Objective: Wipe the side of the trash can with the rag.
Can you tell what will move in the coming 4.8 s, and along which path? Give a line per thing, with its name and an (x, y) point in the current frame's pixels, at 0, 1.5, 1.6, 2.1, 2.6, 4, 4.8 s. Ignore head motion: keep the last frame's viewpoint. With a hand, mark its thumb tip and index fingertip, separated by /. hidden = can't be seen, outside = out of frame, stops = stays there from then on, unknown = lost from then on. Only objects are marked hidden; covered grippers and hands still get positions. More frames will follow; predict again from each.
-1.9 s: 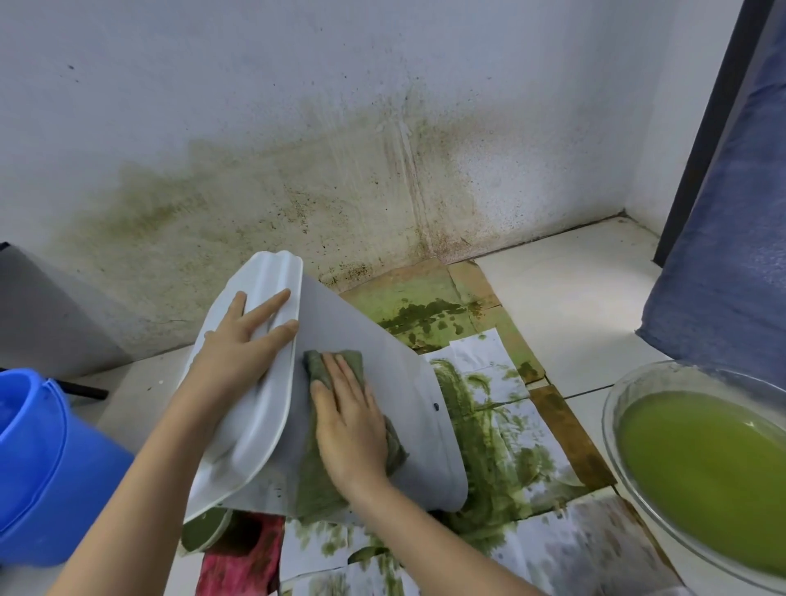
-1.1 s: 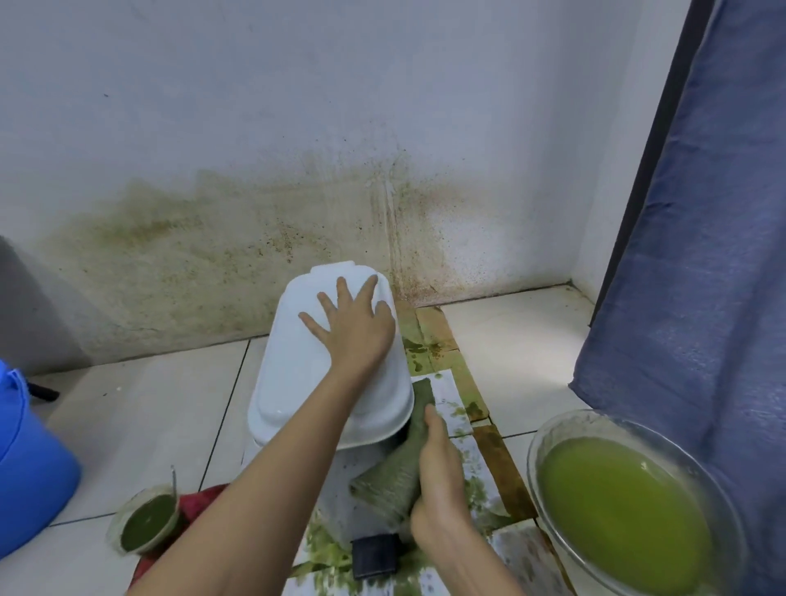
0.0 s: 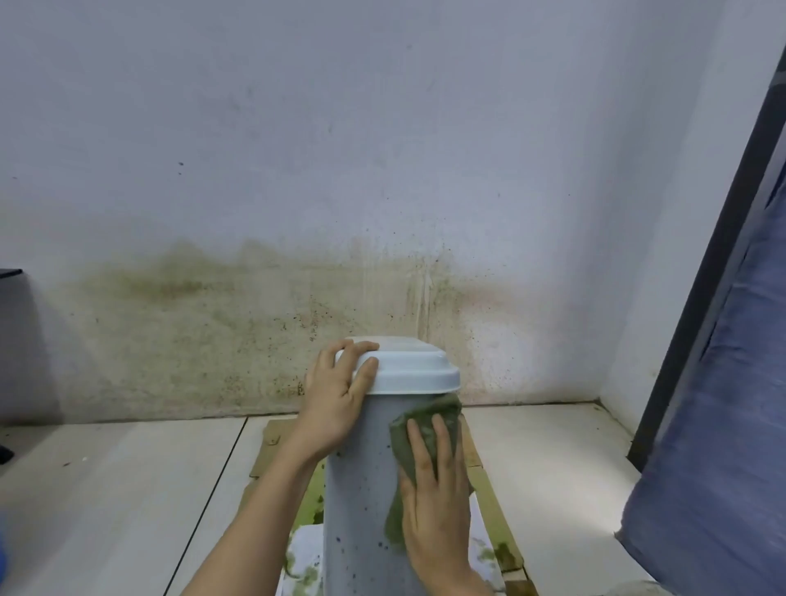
gray pedal trash can with white lid: (391, 479) (391, 495) (387, 494) (387, 501) (389, 503) (382, 496) (389, 502)
green rag: (420, 455) (399, 462) (387, 506) (413, 482) (422, 396) outside outside
left hand: (374, 357)/(380, 346) (385, 361)/(398, 349) (380, 365)/(394, 352) (376, 367)/(382, 340) (350, 354)/(380, 348) (400, 418)/(382, 362) (397, 420)/(379, 365)
right hand: (408, 463)/(417, 414) (346, 473)/(365, 416) (340, 541)/(336, 485) (409, 494)/(395, 445) (382, 387)/(386, 357) outside outside/(393, 573)

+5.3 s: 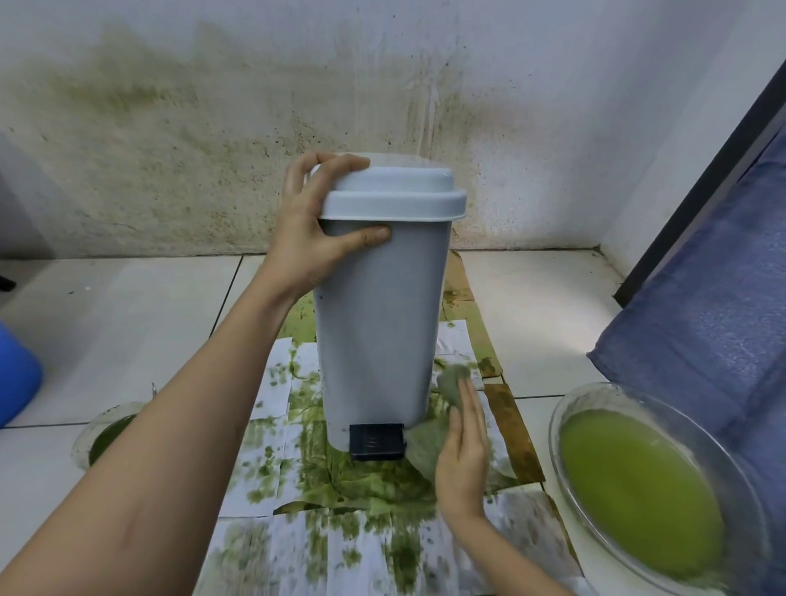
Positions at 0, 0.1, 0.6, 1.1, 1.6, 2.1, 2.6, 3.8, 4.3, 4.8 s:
gray pedal trash can with white lid: (381, 301) (382, 301) (384, 305) (386, 310) (387, 312) (381, 314) (383, 310) (379, 335) (372, 344) (372, 344)
green rag: (440, 424) (420, 385) (375, 453) (433, 291) (403, 284) (382, 275) (382, 299) (411, 483) (479, 381) (366, 285)
left hand: (386, 232)/(365, 170) (387, 229)/(364, 166) (394, 235)/(371, 175) (393, 231)/(376, 179) (334, 175)/(379, 175) (307, 173)/(368, 182) (310, 169)/(369, 173) (365, 338)/(362, 290) (241, 299)/(261, 280) (262, 259)/(291, 264)
right hand: (450, 414)/(459, 375) (420, 388)/(422, 350) (353, 481)/(343, 473) (421, 289)/(432, 245) (385, 314)/(371, 248) (374, 290)/(346, 249) (382, 318)/(340, 291) (435, 483)/(392, 458) (500, 389)/(451, 331) (293, 234)/(298, 240)

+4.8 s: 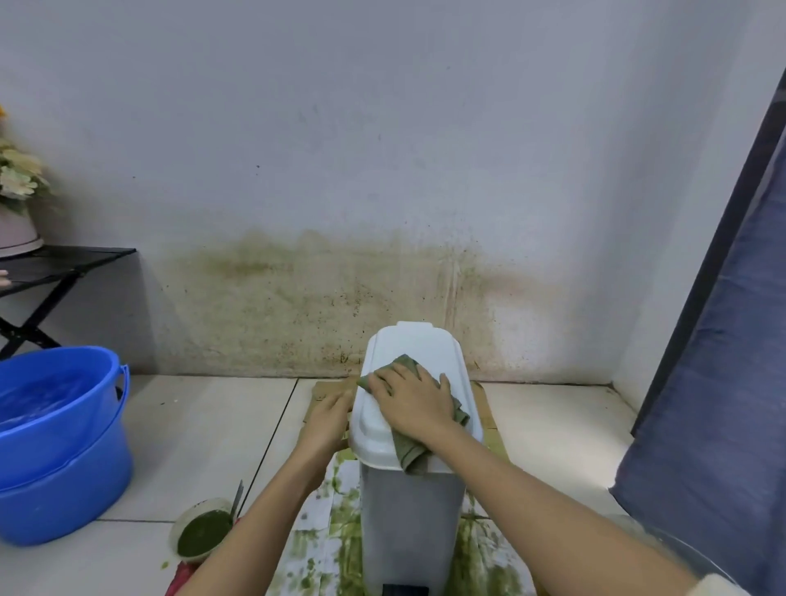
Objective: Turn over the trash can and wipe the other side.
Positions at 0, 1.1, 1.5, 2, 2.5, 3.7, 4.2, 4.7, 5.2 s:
gray pedal trash can with white lid: (413, 449) (412, 458) (417, 447) (418, 440) (424, 452) (422, 476) stops
green rag: (413, 408) (457, 405) (458, 401) (466, 355) (476, 375) (452, 413) (458, 389) (477, 386) (458, 337)
left hand: (351, 388)/(365, 392) (424, 406)/(413, 419) (368, 355)/(322, 343) (363, 356)/(309, 343) (378, 384)/(311, 374) (445, 402)/(405, 379) (458, 358)/(464, 327) (459, 332)/(445, 286) (415, 282)/(418, 253)
right hand: (372, 374)/(369, 376) (469, 373)/(497, 359) (436, 420)/(479, 387) (476, 355)/(490, 338) (482, 381)/(492, 363) (463, 402)/(481, 399) (472, 372)/(454, 359) (485, 333)/(484, 300) (509, 299)/(504, 300)

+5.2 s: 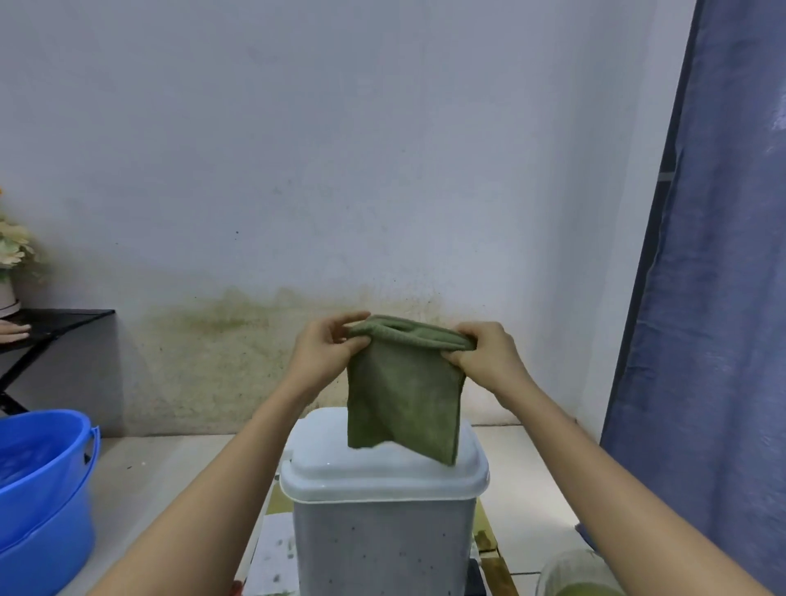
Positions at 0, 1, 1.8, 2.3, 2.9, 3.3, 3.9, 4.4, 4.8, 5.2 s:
gray pedal trash can with white lid: (383, 516) (383, 516) (383, 516) (383, 496) (382, 472) stops
green rag: (407, 385) (394, 435) (381, 465) (346, 440) (356, 421) (356, 460) (351, 446) (400, 465) (378, 460) (404, 460)
left hand: (369, 340)/(371, 315) (385, 442)/(375, 411) (391, 416)/(357, 401) (359, 427)/(353, 414) (377, 418)/(355, 393) (381, 471)/(369, 438) (377, 440)/(359, 415) (427, 474)/(420, 441) (401, 465)/(397, 432) (421, 470)/(428, 438)
right hand: (446, 351)/(441, 352) (387, 451)/(396, 414) (417, 425)/(429, 399) (422, 423)/(422, 409) (411, 387)/(403, 381) (410, 388)/(404, 381) (410, 384)/(403, 378) (411, 386)/(404, 380) (413, 388)/(403, 382) (422, 381)/(409, 383)

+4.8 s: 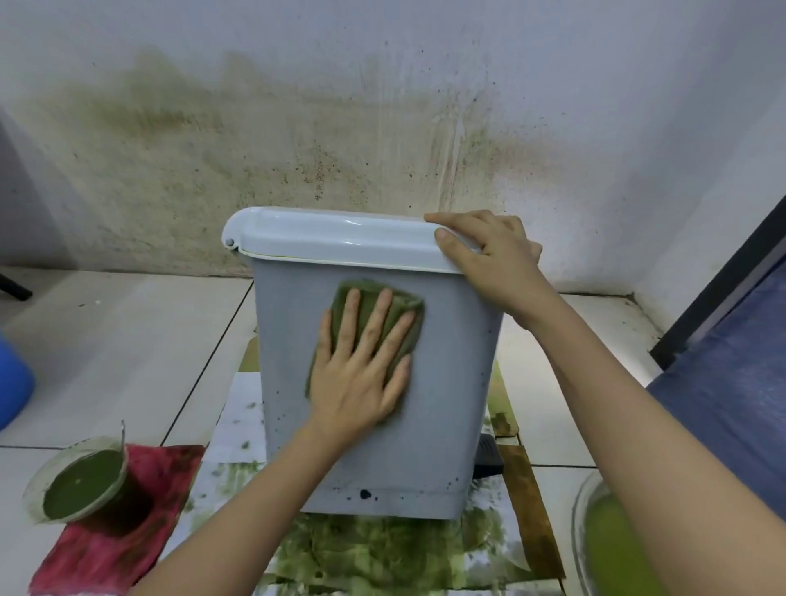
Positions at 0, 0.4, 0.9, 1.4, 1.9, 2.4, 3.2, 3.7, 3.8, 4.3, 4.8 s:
green rag: (368, 338) (412, 341) (451, 330) (430, 342) (431, 359) (414, 387) (390, 480) (336, 423) (323, 422) (300, 425) (293, 430)
left hand: (407, 347)/(404, 298) (438, 358)/(456, 312) (494, 341)/(506, 294) (467, 359)/(486, 311) (464, 389)/(483, 345) (446, 411)/(463, 367) (409, 511)/(431, 477) (374, 428)/(360, 384) (360, 419)/(343, 375) (340, 417)/(317, 376) (307, 412)/(271, 374)
right hand: (440, 225)/(423, 213) (461, 211)/(433, 215) (502, 194)/(453, 222) (462, 251)/(458, 228) (434, 270)/(457, 222) (433, 268)/(456, 223) (442, 274)/(464, 231) (432, 270)/(456, 229) (431, 267)/(455, 226) (387, 227)/(415, 215) (341, 259)/(391, 224)

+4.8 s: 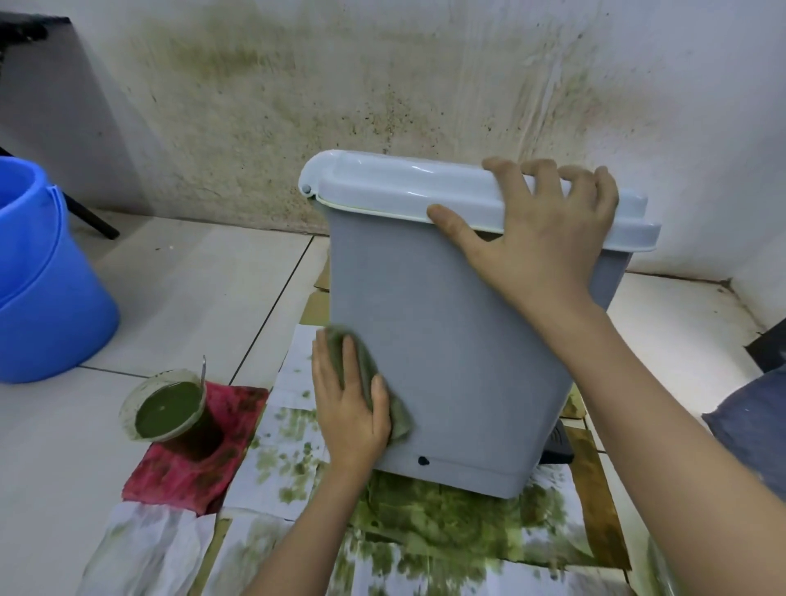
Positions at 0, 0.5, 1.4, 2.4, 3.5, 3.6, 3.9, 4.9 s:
gray pedal trash can with white lid: (461, 322) (463, 322) (466, 304) (469, 310) (460, 311) (458, 313) (455, 305) (461, 352)
green rag: (366, 383) (375, 348) (399, 372) (358, 411) (439, 373) (415, 404) (438, 307) (329, 299)
left hand: (379, 367)/(346, 325) (420, 346)/(403, 295) (447, 369)/(439, 323) (335, 383)/(321, 360) (474, 404)/(497, 363) (436, 438)/(472, 410) (494, 316)/(491, 263) (320, 282)/(261, 247)
right hand: (439, 203)/(492, 170) (441, 199)/(491, 164) (449, 197)/(499, 162) (447, 198)/(495, 162) (485, 183)/(486, 151) (486, 187)/(489, 151) (486, 184)/(488, 149) (493, 285)/(497, 229)

